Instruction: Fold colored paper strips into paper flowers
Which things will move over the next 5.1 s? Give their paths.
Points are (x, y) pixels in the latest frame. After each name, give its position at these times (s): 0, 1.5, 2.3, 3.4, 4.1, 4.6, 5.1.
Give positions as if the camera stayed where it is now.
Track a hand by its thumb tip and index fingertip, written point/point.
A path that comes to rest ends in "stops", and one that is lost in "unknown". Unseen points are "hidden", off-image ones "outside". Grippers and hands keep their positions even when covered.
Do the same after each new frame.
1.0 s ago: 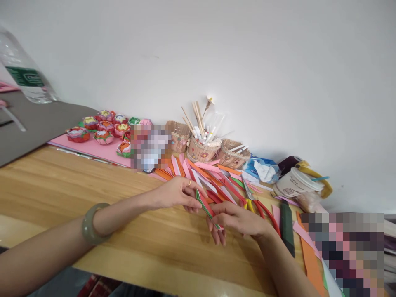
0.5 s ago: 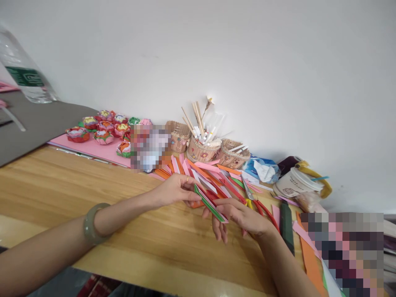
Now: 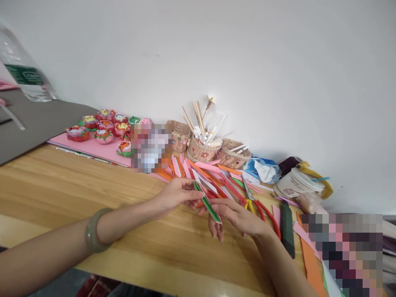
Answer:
stack of folded colored paper strips: (208, 204) (205, 193) (198, 196) (198, 194) (199, 185) (201, 183) (201, 187)
left hand: (207, 195)/(203, 195) (204, 187)/(198, 190) (209, 196)/(200, 198) (196, 186)/(193, 191) (198, 181)/(196, 183) (197, 178)/(196, 178) (200, 182)/(196, 183)
right hand: (211, 205)/(200, 218) (211, 192)/(208, 196) (206, 198)/(206, 204) (200, 195)/(204, 193) (208, 189)/(210, 186) (217, 184)/(220, 183) (208, 189)/(209, 188)

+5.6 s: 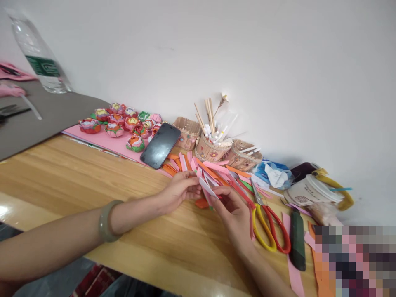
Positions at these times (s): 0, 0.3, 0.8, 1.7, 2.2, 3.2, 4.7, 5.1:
stack of folded colored paper strips: (209, 191) (210, 187) (207, 191) (210, 194) (212, 192) (209, 184) (210, 180) (211, 180)
left hand: (205, 180)/(201, 180) (206, 180)/(204, 181) (209, 185)/(205, 180) (211, 187)/(207, 174) (213, 199)/(212, 180) (203, 181)/(206, 175) (206, 183)/(207, 180) (206, 178)/(205, 176)
right hand: (211, 196)/(211, 194) (218, 191)/(218, 192) (214, 189)/(210, 193) (208, 197)/(205, 207) (210, 204)/(202, 207) (222, 195)/(216, 185) (231, 188)/(225, 187) (225, 194)/(224, 180)

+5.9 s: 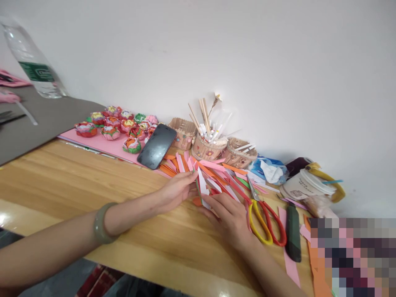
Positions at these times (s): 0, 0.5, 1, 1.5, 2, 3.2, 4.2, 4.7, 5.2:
stack of folded colored paper strips: (202, 188) (200, 205) (197, 210) (200, 209) (191, 224) (192, 218) stops
stack of red, white and pink paper strips: hidden hidden hidden hidden hidden (204, 175) (204, 178) (203, 184) (203, 181)
left hand: (201, 172)/(206, 177) (209, 184)/(210, 191) (209, 193)/(210, 197) (209, 209)/(213, 204) (197, 218)/(199, 212) (191, 182)/(197, 181) (199, 180)/(203, 180) (204, 180)/(203, 167) (201, 172)/(197, 171)
right hand: (202, 207)/(200, 196) (191, 233)/(202, 176) (193, 230)/(195, 181) (194, 240)/(201, 180) (205, 209)/(205, 211) (211, 184)/(210, 189) (206, 190)/(208, 195) (207, 191)/(204, 195) (206, 191)/(205, 193)

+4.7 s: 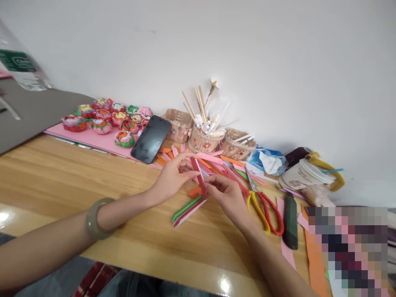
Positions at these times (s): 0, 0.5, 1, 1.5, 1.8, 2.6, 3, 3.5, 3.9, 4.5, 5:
stack of red, white and pink paper strips: (199, 177) (200, 174) (201, 173) (207, 175) (208, 175) (209, 180) (211, 177) (211, 178) (208, 183) (210, 175) (206, 171)
left hand: (201, 173)/(200, 160) (197, 164)/(193, 164) (197, 165)/(192, 165) (204, 180)/(202, 181) (202, 175)/(201, 177) (206, 177)/(200, 180) (204, 178)/(202, 174) (203, 180)/(202, 180) (198, 183)/(197, 185) (199, 172)/(197, 170) (195, 162)/(191, 159)
right hand: (204, 184)/(201, 188) (203, 184)/(202, 186) (206, 180)/(205, 182) (215, 175)/(213, 171) (216, 174)/(215, 169) (226, 171)/(222, 164) (229, 171)/(224, 164) (228, 171)/(224, 163) (226, 174)/(222, 165) (229, 168)/(227, 166) (222, 173)/(220, 174)

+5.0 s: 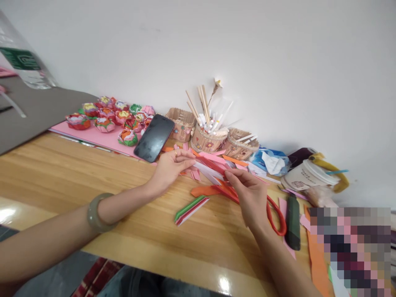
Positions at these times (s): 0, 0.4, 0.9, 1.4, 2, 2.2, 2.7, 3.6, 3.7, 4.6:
stack of red, white and pink paper strips: (209, 170) (205, 170) (198, 170) (177, 153) (193, 169) (195, 171) (193, 165) (194, 164) (194, 163) (185, 158)
left hand: (198, 161)/(194, 158) (200, 161)/(195, 156) (203, 168)/(204, 169) (182, 146)/(181, 148) (193, 160)/(192, 166) (194, 161)/(194, 165) (193, 160)/(194, 164) (194, 159)/(195, 164) (196, 161)/(197, 164) (189, 154)/(190, 154)
right hand: (225, 172)/(223, 173) (212, 180)/(210, 179) (204, 183)/(200, 180) (200, 176)/(200, 179) (209, 172)/(204, 169) (208, 174)/(199, 168) (206, 182)/(192, 172) (200, 178)/(195, 169) (201, 178)/(196, 169) (250, 174)/(249, 177)

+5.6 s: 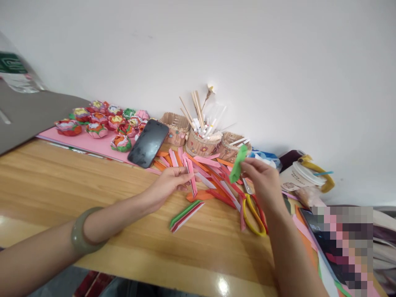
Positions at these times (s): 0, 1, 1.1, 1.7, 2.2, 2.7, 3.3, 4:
stack of red, white and pink paper strips: (191, 177) (192, 178) (190, 173) (198, 190) (189, 222) (193, 226) stops
folded green paper strip: (238, 163) (193, 174) (190, 169) (195, 187) (191, 224) (195, 231) stops
left hand: (195, 175)/(199, 178) (199, 180)/(199, 181) (197, 176)/(197, 177) (197, 178)/(194, 179) (188, 163)/(187, 168) (178, 177)/(187, 170) (164, 163)/(171, 158) (193, 166)/(199, 165)
right hand: (240, 163)/(238, 165) (199, 183)/(191, 181) (198, 182)/(192, 175) (210, 186)/(204, 188) (204, 219)/(193, 217) (219, 187)/(211, 185) (213, 181)/(206, 179) (214, 180)/(209, 173)

